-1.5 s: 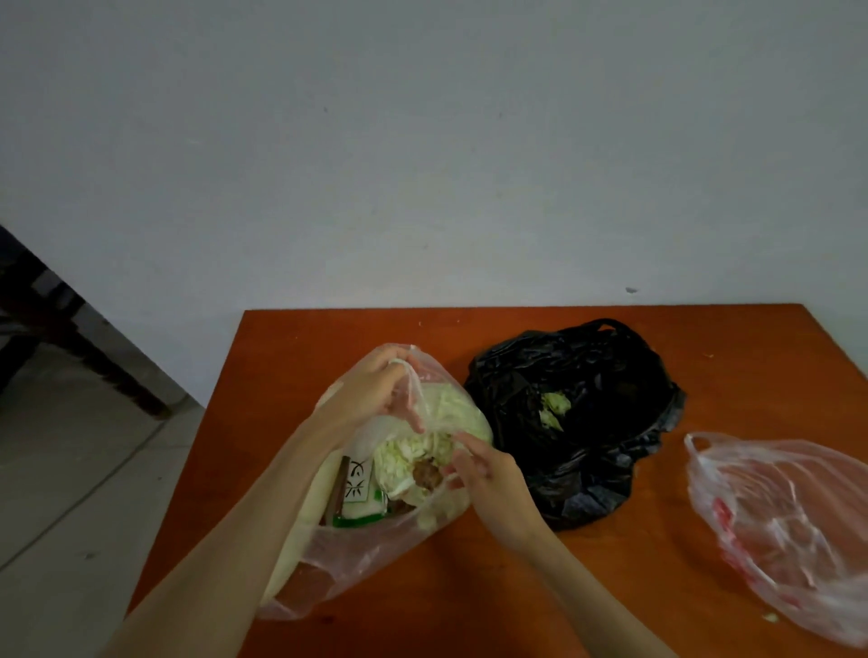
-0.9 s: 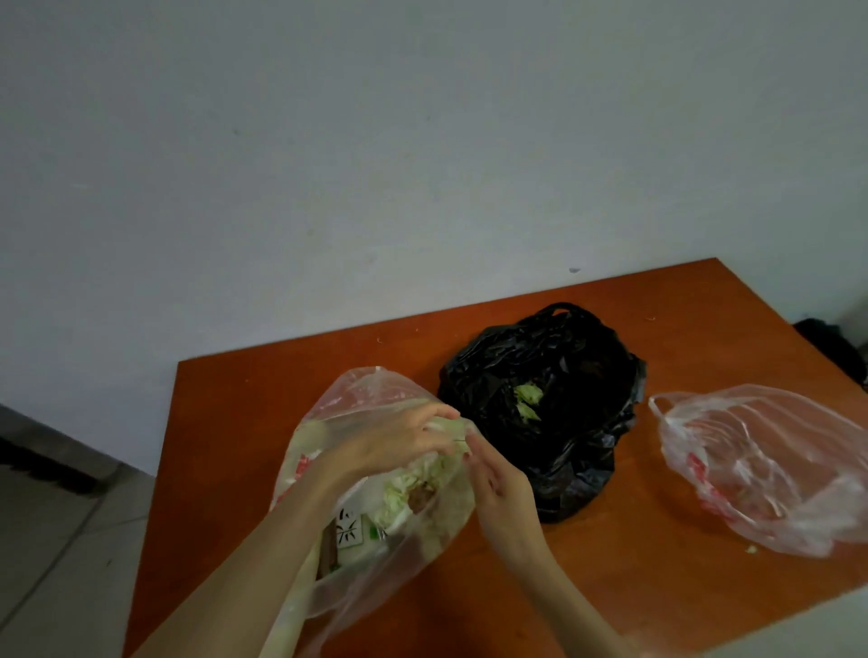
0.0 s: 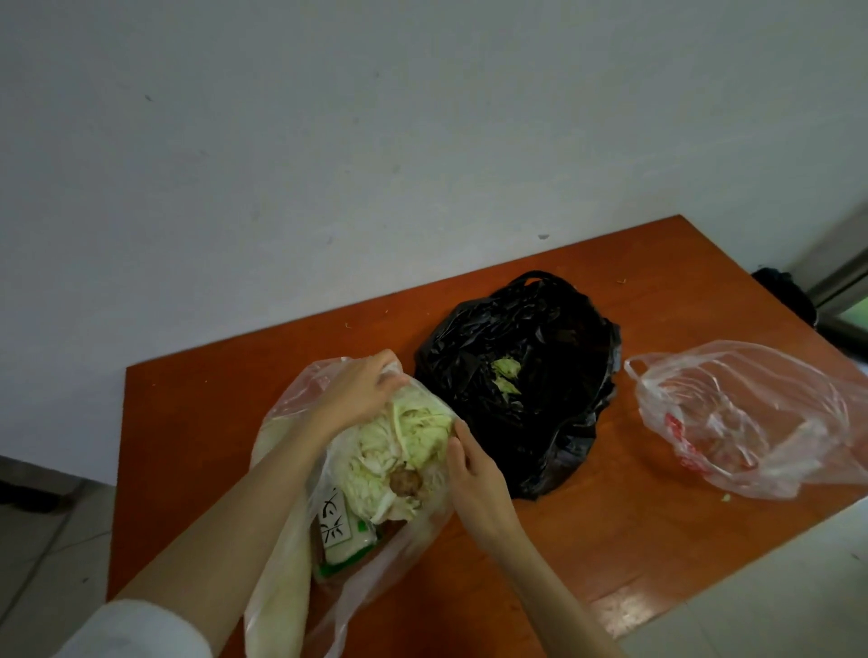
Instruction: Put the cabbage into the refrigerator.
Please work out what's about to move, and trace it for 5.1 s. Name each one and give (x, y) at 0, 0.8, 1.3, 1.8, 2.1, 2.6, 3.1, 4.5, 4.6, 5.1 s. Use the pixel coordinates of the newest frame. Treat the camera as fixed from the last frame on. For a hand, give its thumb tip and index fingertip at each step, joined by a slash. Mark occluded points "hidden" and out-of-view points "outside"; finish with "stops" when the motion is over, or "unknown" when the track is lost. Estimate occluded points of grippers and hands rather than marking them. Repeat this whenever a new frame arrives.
green cabbage: (397, 454) (397, 454) (401, 451) (406, 459) (410, 463) (410, 474) (437, 490) hidden hidden hidden
large clear plastic bag with red print: (350, 495) (346, 516) (333, 516) (332, 533) (327, 534) (327, 534) (327, 534) hidden hidden hidden
left hand: (408, 372)/(404, 378) (390, 389)/(393, 398) (358, 354)/(366, 341) (376, 371)/(391, 393) (382, 410)/(387, 394) (396, 441)/(377, 407) (422, 459)/(402, 388) unknown
right hand: (447, 434)/(455, 407) (462, 411)/(431, 423) (454, 424)/(454, 407) (431, 469)/(451, 431) (451, 471)/(461, 441) (424, 484)/(446, 447) (467, 535)/(486, 458) unknown

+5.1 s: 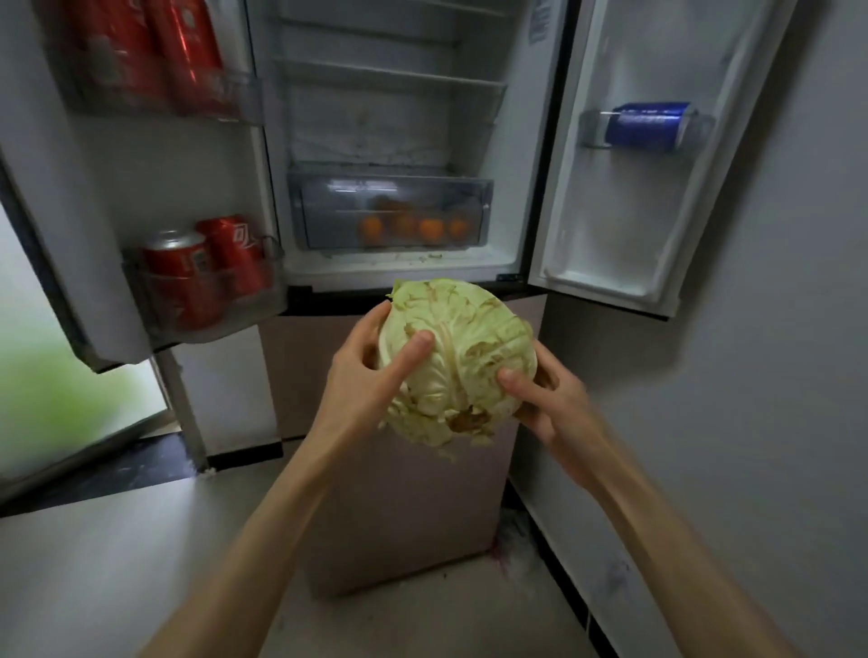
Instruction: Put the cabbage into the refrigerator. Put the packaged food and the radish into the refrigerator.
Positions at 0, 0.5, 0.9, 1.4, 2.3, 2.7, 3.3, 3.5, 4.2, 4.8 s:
green cabbage: (454, 361) (489, 190) (456, 130) (439, 139) (442, 140) (440, 141) (446, 137) (446, 137) hidden hidden
left hand: (431, 335)/(396, 292) (480, 161)/(448, 146) (441, 107)/(426, 95) (424, 111)/(412, 117) (440, 124)/(424, 128) (435, 123)/(420, 131) (423, 152)/(412, 121) (427, 191)/(414, 160) (291, 456)/(235, 426) unknown
right hand: (493, 380)/(495, 330) (517, 191)/(514, 179) (477, 125)/(478, 113) (452, 123)/(451, 122) (448, 135)/(463, 131) (446, 140)/(460, 133) (443, 156)/(457, 131) (438, 194)/(446, 163) (330, 427)/(316, 364) unknown

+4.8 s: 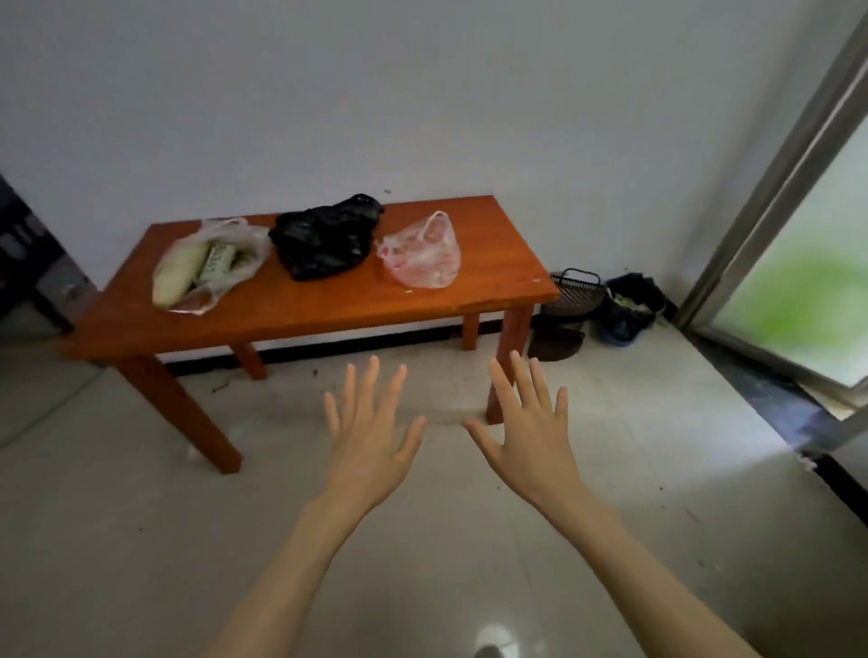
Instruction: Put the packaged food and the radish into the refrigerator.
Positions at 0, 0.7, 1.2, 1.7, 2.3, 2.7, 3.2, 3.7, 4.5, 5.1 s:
green and white food packet: (217, 262) (217, 262) (217, 262) (211, 258) (221, 275) (218, 267) (215, 240) (286, 234) (620, 486) outside
left hand: (422, 410)/(400, 358) (244, 289)/(223, 268) (195, 271)/(188, 260) (176, 257)/(178, 246) (181, 269)/(173, 250) (182, 268)/(173, 248) (179, 250)/(180, 243) (252, 229)/(261, 210) (531, 408)/(581, 390) outside
right hand: (465, 413)/(492, 352) (270, 270)/(282, 234) (225, 258)/(235, 238) (207, 254)/(218, 255) (209, 269)/(219, 271) (207, 261)/(216, 263) (205, 233)/(215, 234) (274, 227)/(284, 230) (601, 481)/(616, 490) outside

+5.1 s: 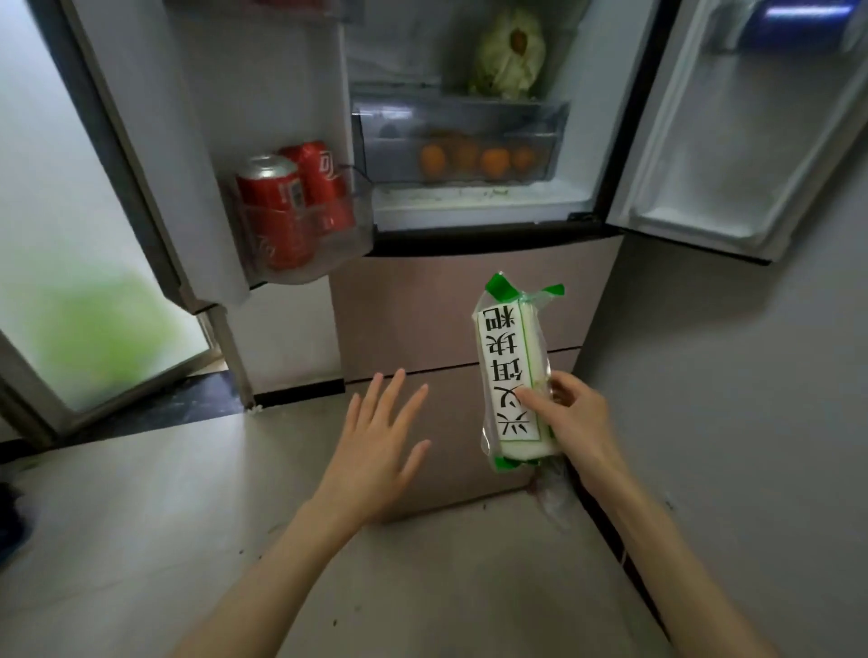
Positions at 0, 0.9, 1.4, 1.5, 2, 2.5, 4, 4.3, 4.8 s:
green and white food packet: (515, 379) (503, 69) (436, 63) (432, 69) (428, 79) (432, 77) hidden hidden hidden
left hand: (432, 436)/(425, 382) (464, 117)/(453, 87) (442, 103)/(434, 102) (441, 104)/(433, 103) (439, 103)/(434, 100) (439, 104)/(433, 84) outside unknown
right hand: (514, 393)/(523, 381) (509, 91)/(516, 65) (453, 68)/(449, 57) (450, 73)/(447, 64) (444, 81)/(436, 70) (450, 78)/(448, 71) outside unknown

